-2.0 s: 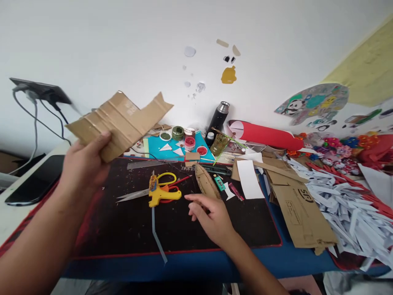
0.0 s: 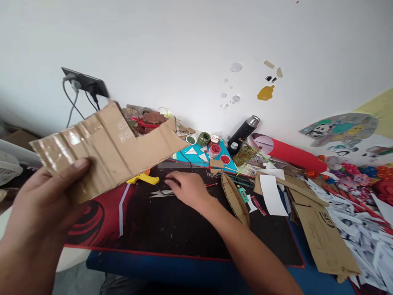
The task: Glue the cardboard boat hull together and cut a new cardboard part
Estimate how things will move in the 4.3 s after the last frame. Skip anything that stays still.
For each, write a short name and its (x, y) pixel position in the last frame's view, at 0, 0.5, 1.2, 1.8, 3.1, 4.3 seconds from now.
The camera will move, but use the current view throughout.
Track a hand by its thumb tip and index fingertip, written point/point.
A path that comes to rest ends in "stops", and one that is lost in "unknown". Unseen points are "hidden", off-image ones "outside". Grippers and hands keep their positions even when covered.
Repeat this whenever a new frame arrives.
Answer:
creased cardboard piece: (103, 152) (147, 151) (152, 155) (163, 161) (182, 150) (188, 161)
red and yellow scissors: (161, 193) (172, 189) (175, 194) (188, 202) (203, 206) (196, 199)
left hand: (97, 167)/(88, 143) (147, 158)/(139, 145) (154, 160)/(147, 148) (163, 166)/(157, 157) (186, 152)/(175, 146) (192, 163)/(178, 155)
right hand: (166, 181)/(165, 178) (193, 193)/(189, 183) (195, 204)/(192, 197) (205, 218)/(207, 213) (239, 214)/(213, 204) (209, 200)/(200, 193)

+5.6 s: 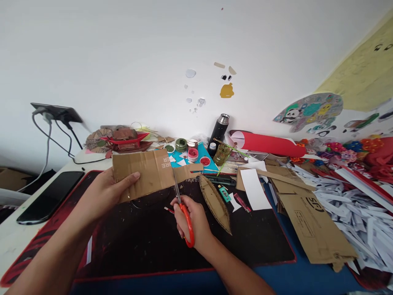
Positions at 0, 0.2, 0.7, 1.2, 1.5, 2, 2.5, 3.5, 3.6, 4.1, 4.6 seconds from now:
creased cardboard piece: (146, 175) (143, 175) (139, 182) (143, 182) (143, 181) (141, 186) (140, 190) (141, 174) (136, 170) (141, 172) (151, 184)
red and yellow scissors: (182, 209) (181, 210) (181, 211) (181, 212) (180, 213) (180, 214) (180, 217) (230, 213) (242, 211) (170, 248) (179, 212)
left hand: (146, 175)/(140, 172) (145, 178)/(138, 172) (140, 180)/(135, 175) (143, 181)/(138, 177) (142, 179)/(138, 176) (141, 184)/(136, 179) (145, 187)/(137, 182) (141, 172)/(139, 170) (137, 170)/(136, 165) (140, 173)/(137, 168) (146, 180)/(146, 178)
right hand: (168, 202)/(171, 207) (167, 208)/(169, 207) (170, 208)/(168, 207) (169, 204)/(171, 217) (168, 206)/(170, 219) (168, 210)/(166, 216) (167, 209)/(171, 223) (213, 212)/(216, 218) (226, 210)/(228, 217) (159, 260)/(170, 245) (183, 218)/(180, 202)

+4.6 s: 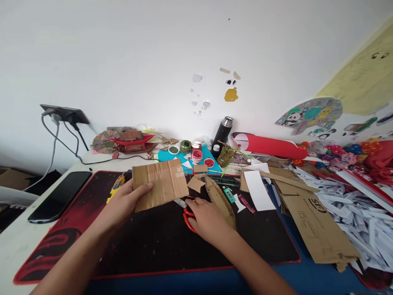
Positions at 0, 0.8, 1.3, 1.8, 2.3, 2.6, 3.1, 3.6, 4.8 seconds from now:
creased cardboard piece: (160, 184) (170, 188) (185, 191) (187, 195) (186, 192) (186, 189) (185, 189) (181, 191) (212, 201)
red and yellow scissors: (187, 211) (198, 220) stops
left hand: (156, 180)/(154, 178) (167, 187)/(163, 184) (174, 182)/(172, 198) (186, 194)/(181, 189) (189, 194)/(183, 199) (188, 190)/(179, 195) (187, 191)/(180, 197) (183, 190)/(178, 191) (205, 201)/(202, 190)
right hand: (190, 218)/(186, 203) (195, 202)/(189, 200) (205, 191)/(203, 206) (203, 198)/(201, 209) (198, 196)/(198, 205) (198, 194)/(197, 204) (195, 195)/(197, 204) (211, 201)/(187, 204) (203, 225)/(204, 197)

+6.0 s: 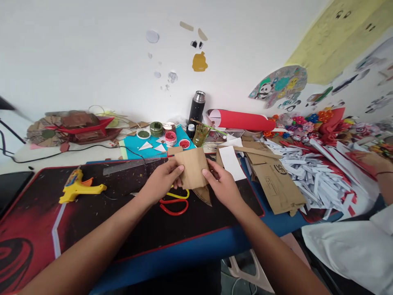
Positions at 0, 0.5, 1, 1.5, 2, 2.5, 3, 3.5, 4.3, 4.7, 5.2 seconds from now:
creased cardboard piece: (192, 168) (190, 170) (192, 173) (194, 169) (200, 169) (206, 169) (210, 170) (208, 170) (197, 175) (194, 179) (192, 179)
cardboard boat hull: (202, 193) (202, 193) (202, 193) (202, 193) (202, 193) (202, 193) (192, 176) (188, 168) (180, 181) stops
left hand: (188, 165)/(186, 171) (193, 166)/(182, 153) (192, 167)/(186, 159) (192, 167)/(188, 157) (195, 164)/(192, 151) (177, 172)/(191, 162) (184, 178)/(190, 166) (186, 174)/(189, 159) (174, 160)/(180, 158) (174, 162)/(179, 159) (175, 165)/(178, 160)
right hand: (203, 170)/(202, 159) (196, 172)/(193, 166) (197, 172)/(196, 177) (194, 173)/(196, 169) (194, 176)/(198, 168) (202, 177)/(200, 168) (210, 178)/(202, 169) (208, 177)/(200, 169) (198, 183)/(190, 173) (194, 186)/(187, 176) (189, 187)/(187, 178)

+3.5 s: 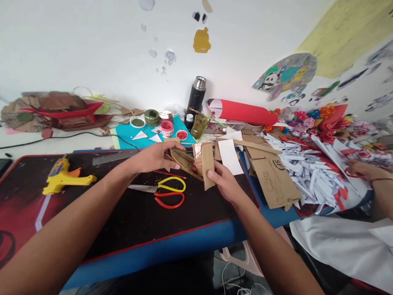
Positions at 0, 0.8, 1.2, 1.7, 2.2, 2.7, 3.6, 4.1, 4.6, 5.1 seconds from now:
creased cardboard piece: (206, 164) (194, 169) (191, 173) (189, 173) (188, 172) (187, 171) (183, 178) stops
cardboard boat hull: (185, 162) (175, 176) (176, 176) (177, 176) (181, 176) (183, 176) (180, 176) (180, 176) (182, 178) (181, 180)
left hand: (182, 167)/(186, 152) (170, 153)/(176, 150) (170, 155)/(175, 151) (170, 157)/(174, 152) (170, 160)/(173, 156) (171, 161)/(175, 155) (165, 169)/(171, 155) (164, 171)/(168, 157) (167, 165)/(170, 157) (166, 160)/(171, 156)
right hand: (206, 172)/(197, 162) (195, 178)/(187, 166) (191, 181)/(184, 170) (185, 181)/(184, 172) (183, 182)/(183, 172) (182, 184)/(182, 171) (177, 192)/(180, 175) (177, 192)/(180, 177) (176, 190)/(180, 177) (178, 189)/(179, 178)

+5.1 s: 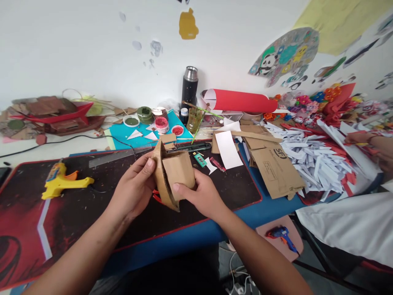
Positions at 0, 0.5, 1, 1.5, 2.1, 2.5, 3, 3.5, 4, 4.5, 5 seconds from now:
creased cardboard piece: (179, 173) (182, 173) (179, 175) (180, 174) (178, 177) (176, 175) (165, 175) (161, 178) (160, 180) (159, 182) (151, 155)
cardboard boat hull: (163, 176) (159, 174) (160, 177) (162, 181) (162, 180) (164, 179) (156, 180) (155, 183) (158, 184) (159, 188) (152, 163)
left hand: (157, 157)/(163, 152) (149, 154)/(158, 151) (154, 158)/(160, 153) (156, 160)/(162, 154) (157, 160)/(162, 153) (161, 160)/(165, 153) (147, 150)/(156, 153) (143, 151)/(161, 154) (148, 152)/(163, 154) (163, 159)/(163, 152) (132, 135)/(145, 138)
right hand: (173, 186)/(175, 174) (179, 185)/(174, 173) (172, 187)/(172, 177) (173, 185)/(173, 177) (171, 188)/(170, 179) (168, 189)/(170, 176) (171, 185)/(162, 171) (165, 192)/(165, 169) (162, 189)/(163, 171) (167, 181)/(165, 172) (170, 181)/(171, 163)

